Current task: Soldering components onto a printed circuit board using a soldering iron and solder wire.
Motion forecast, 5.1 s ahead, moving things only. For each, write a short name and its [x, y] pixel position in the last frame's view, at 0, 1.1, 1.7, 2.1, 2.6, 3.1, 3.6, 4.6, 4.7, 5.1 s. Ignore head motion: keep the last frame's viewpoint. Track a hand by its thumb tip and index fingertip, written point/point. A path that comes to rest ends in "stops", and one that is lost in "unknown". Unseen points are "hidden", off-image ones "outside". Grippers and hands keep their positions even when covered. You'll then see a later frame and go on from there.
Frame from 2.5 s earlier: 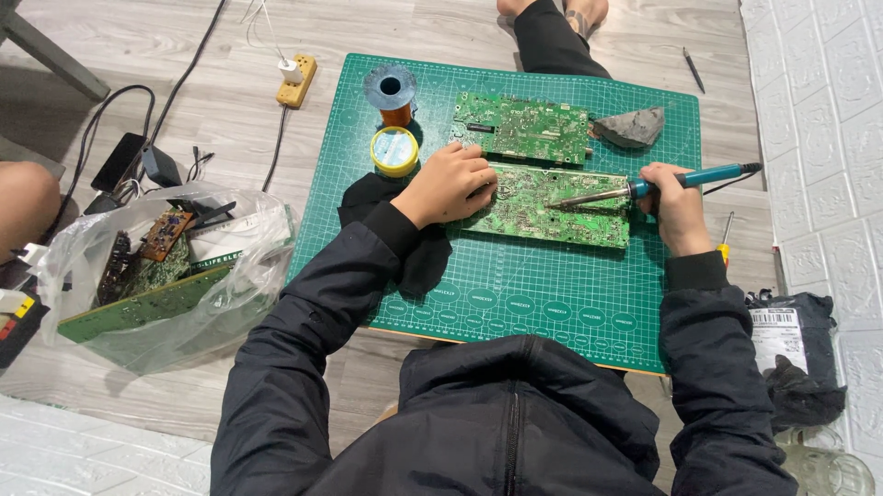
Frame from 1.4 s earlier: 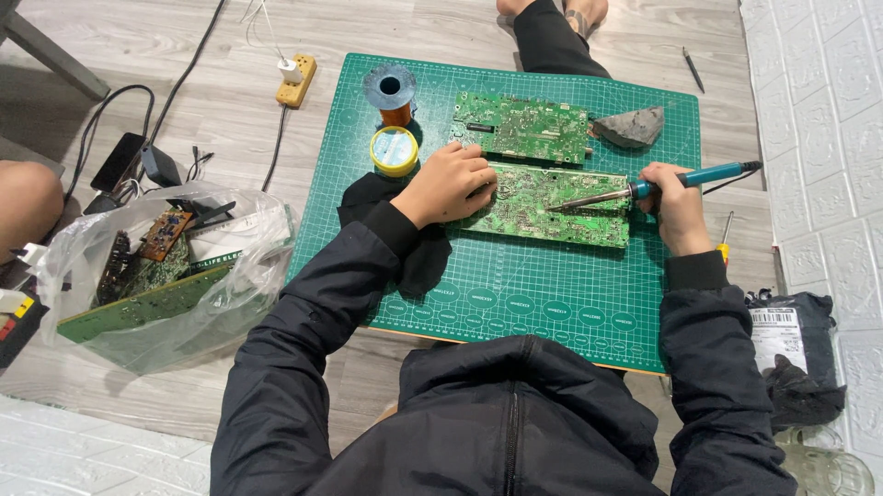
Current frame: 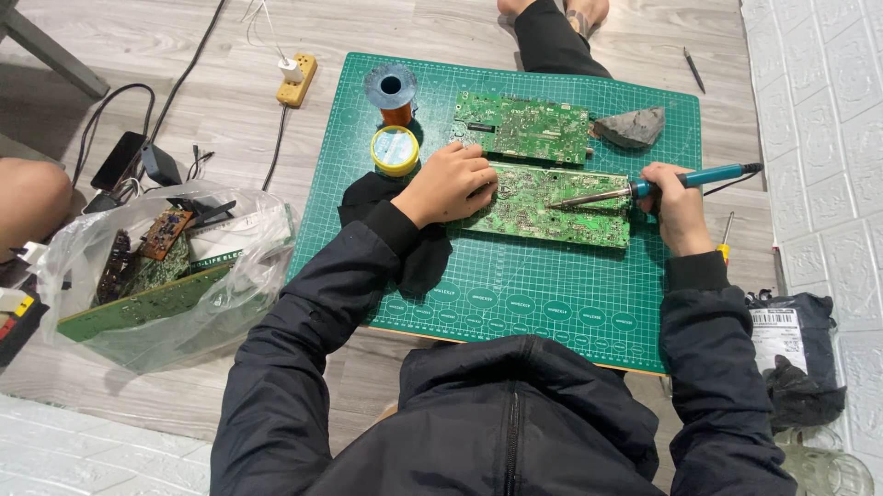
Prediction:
left hand: [494, 184]/[485, 182] [493, 184]/[487, 182] [493, 183]/[486, 181] [493, 184]/[485, 181] [493, 184]/[485, 181] [494, 184]/[485, 182] [497, 188]/[488, 183] [514, 200]/[513, 188] [513, 198]/[511, 184] [512, 207]/[511, 199]

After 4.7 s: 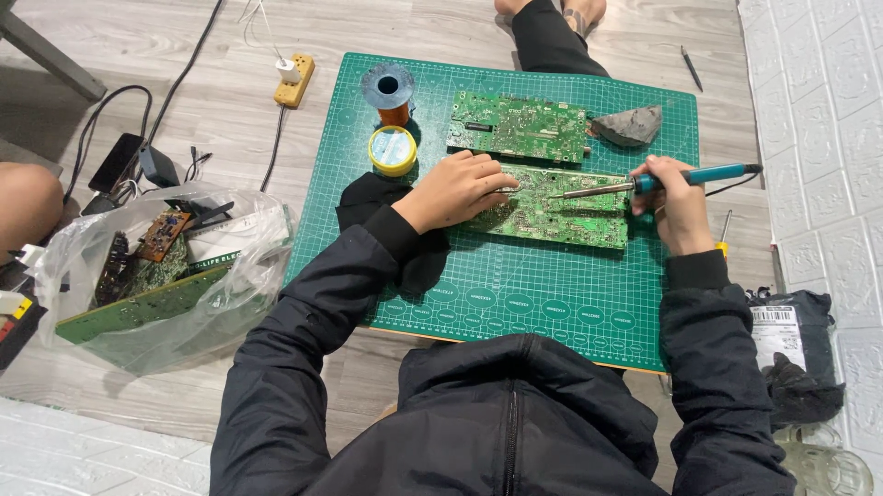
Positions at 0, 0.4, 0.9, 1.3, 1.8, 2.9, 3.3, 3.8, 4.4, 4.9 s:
short piece of solder wire: [506, 192] [511, 208] hidden hidden hidden [525, 204] stops
left hand: [511, 197]/[509, 183] [510, 206]/[510, 198] [511, 199]/[518, 197] [504, 196]/[526, 198] [508, 191]/[527, 189] [515, 193]/[508, 199] stops
right hand: [651, 157]/[638, 174] [643, 166]/[641, 178] [636, 161]/[629, 179] [630, 165]/[625, 183] stops

